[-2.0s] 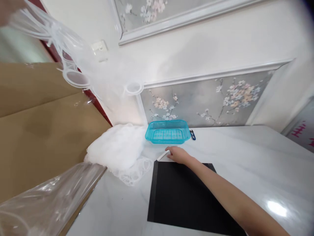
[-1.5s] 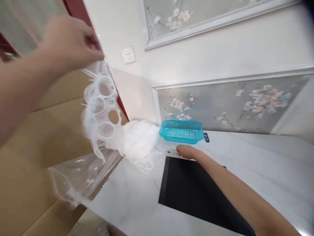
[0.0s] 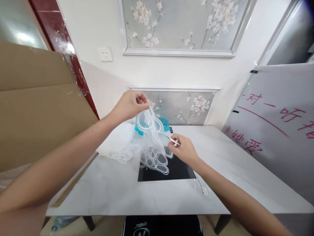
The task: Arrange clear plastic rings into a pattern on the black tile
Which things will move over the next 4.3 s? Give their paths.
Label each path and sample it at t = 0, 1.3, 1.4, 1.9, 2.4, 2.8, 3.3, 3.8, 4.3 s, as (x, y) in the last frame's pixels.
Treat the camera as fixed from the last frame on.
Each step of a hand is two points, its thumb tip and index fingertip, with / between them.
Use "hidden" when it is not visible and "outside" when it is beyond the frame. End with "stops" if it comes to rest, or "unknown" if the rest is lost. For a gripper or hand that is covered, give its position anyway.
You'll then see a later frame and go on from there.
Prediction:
translucent white sheet of rings: (153, 144) (167, 166) (168, 169) (166, 174) (166, 174) (163, 149) (163, 155) stops
white pen-shaped craft knife: (171, 140) (218, 178) (215, 184) (189, 139) (190, 138) (190, 120) (184, 132) (207, 173) (224, 183)
left hand: (147, 106)/(146, 107) (156, 189)/(152, 186) (159, 193)/(156, 186) (151, 141)/(149, 141) (149, 139)/(149, 139) (146, 126)/(145, 127) (145, 135)/(146, 133) (144, 204)/(138, 208) (136, 188)/(135, 197)
right hand: (170, 144)/(172, 144) (212, 182)/(211, 180) (211, 187)/(208, 184) (188, 147)/(188, 145) (188, 144)/(189, 144) (188, 126)/(189, 126) (183, 135)/(182, 134) (206, 169)/(200, 165) (225, 177)/(219, 168)

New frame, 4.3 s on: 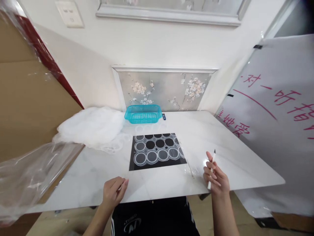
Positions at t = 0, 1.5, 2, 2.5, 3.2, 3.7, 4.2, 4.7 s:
white pen-shaped craft knife: (212, 169) (157, 147) (154, 151) (153, 152) (156, 170) (162, 131) (167, 156) (166, 167)
left hand: (125, 180)/(124, 189) (147, 176)/(148, 168) (141, 175)/(144, 168) (141, 173)/(143, 167) (139, 175)/(143, 166) (143, 171)/(143, 168) (149, 170)/(151, 164) (150, 170)/(152, 163)
right hand: (213, 163)/(209, 154) (146, 151)/(146, 152) (144, 158)/(144, 158) (143, 159)/(142, 159) (146, 167)/(143, 169) (153, 132)/(153, 133) (155, 160)/(154, 160) (155, 164)/(152, 165)

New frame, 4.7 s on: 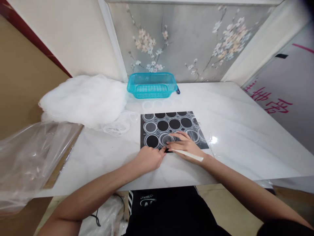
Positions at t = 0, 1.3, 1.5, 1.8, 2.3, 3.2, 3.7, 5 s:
white pen-shaped craft knife: (186, 154) (199, 105) (214, 103) (201, 133) (200, 135) (215, 124) (213, 135) (226, 135)
left hand: (164, 155)/(165, 147) (161, 146)/(160, 141) (161, 146)/(160, 140) (171, 150)/(171, 142) (177, 152)/(178, 144) (181, 153)/(182, 145) (181, 148)/(189, 140) (190, 143)/(199, 137)
right hand: (172, 149)/(167, 150) (185, 108)/(182, 110) (192, 109)/(189, 113) (185, 139)/(182, 139) (184, 141)/(181, 140) (201, 121)/(197, 122) (197, 138)/(193, 138) (209, 136)/(204, 136)

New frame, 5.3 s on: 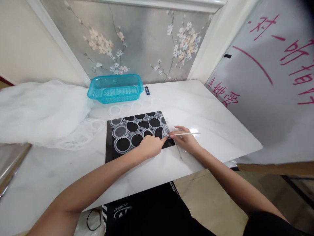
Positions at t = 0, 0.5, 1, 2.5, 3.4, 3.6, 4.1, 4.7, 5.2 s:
white pen-shaped craft knife: (184, 134) (188, 111) hidden (127, 125) (127, 111) (154, 97) (177, 117) (178, 117) (198, 93)
bunch of thin white round cutouts: hidden (171, 123) hidden (189, 117) stops
left hand: (158, 144)/(167, 137) (165, 142)/(166, 140) (155, 144)/(157, 137) (117, 156)/(116, 143) (119, 156)/(118, 143) (117, 156)/(117, 143) (134, 145)/(134, 137) (166, 137)/(163, 125) (169, 143)/(164, 126)
right hand: (172, 136)/(169, 136) (176, 115)/(172, 117) unknown

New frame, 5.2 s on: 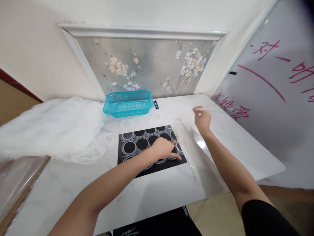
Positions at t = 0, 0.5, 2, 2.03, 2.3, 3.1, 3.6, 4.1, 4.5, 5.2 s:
white pen-shaped craft knife: (209, 109) (167, 117) (154, 106) (159, 103) (168, 122) (179, 127) (181, 124) (201, 109) (182, 134) (180, 134)
left hand: (182, 161)/(174, 141) (137, 156)/(129, 142) (128, 156)/(125, 147) (128, 156)/(125, 147) (128, 155)/(125, 147) (169, 145)/(165, 134) (178, 143)/(170, 135) (176, 150)/(172, 135) (138, 158)/(135, 151) (124, 160)/(124, 158)
right hand: (194, 113)/(190, 113) (154, 121)/(153, 124) (142, 111)/(141, 112) (146, 108)/(145, 110) (158, 124)/(158, 126) (173, 126)/(172, 131) (172, 128)/(170, 129) (195, 110)/(195, 112) (173, 136)/(171, 138) (172, 137)/(172, 139)

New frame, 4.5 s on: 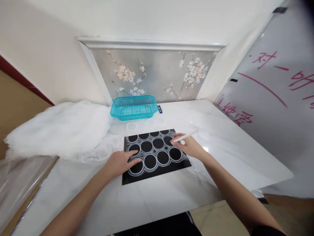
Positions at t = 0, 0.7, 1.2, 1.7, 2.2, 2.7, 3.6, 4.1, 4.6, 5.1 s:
translucent white sheet of rings: (152, 144) (150, 145) (148, 142) (144, 144) stops
white pen-shaped craft knife: (184, 136) (183, 137) (177, 142) (162, 144) (137, 145) (136, 148) (158, 116) (150, 150) (151, 151) (151, 169)
left hand: (142, 160)/(139, 153) (129, 162)/(128, 161) (120, 151)/(120, 150) (123, 173)/(129, 160) (124, 182)/(129, 165) (125, 181)/(128, 165) (129, 172)/(128, 169) (139, 175)/(139, 164) (139, 174)/(139, 164) (138, 172)/(140, 164)
right hand: (176, 139)/(174, 141) (175, 140)/(175, 142) (170, 148)/(168, 147) (149, 151)/(148, 151) (127, 158)/(126, 158) (126, 160)/(125, 161) (142, 118)/(140, 119) (140, 159)/(138, 160) (141, 159)/(139, 160) (142, 163)/(138, 164)

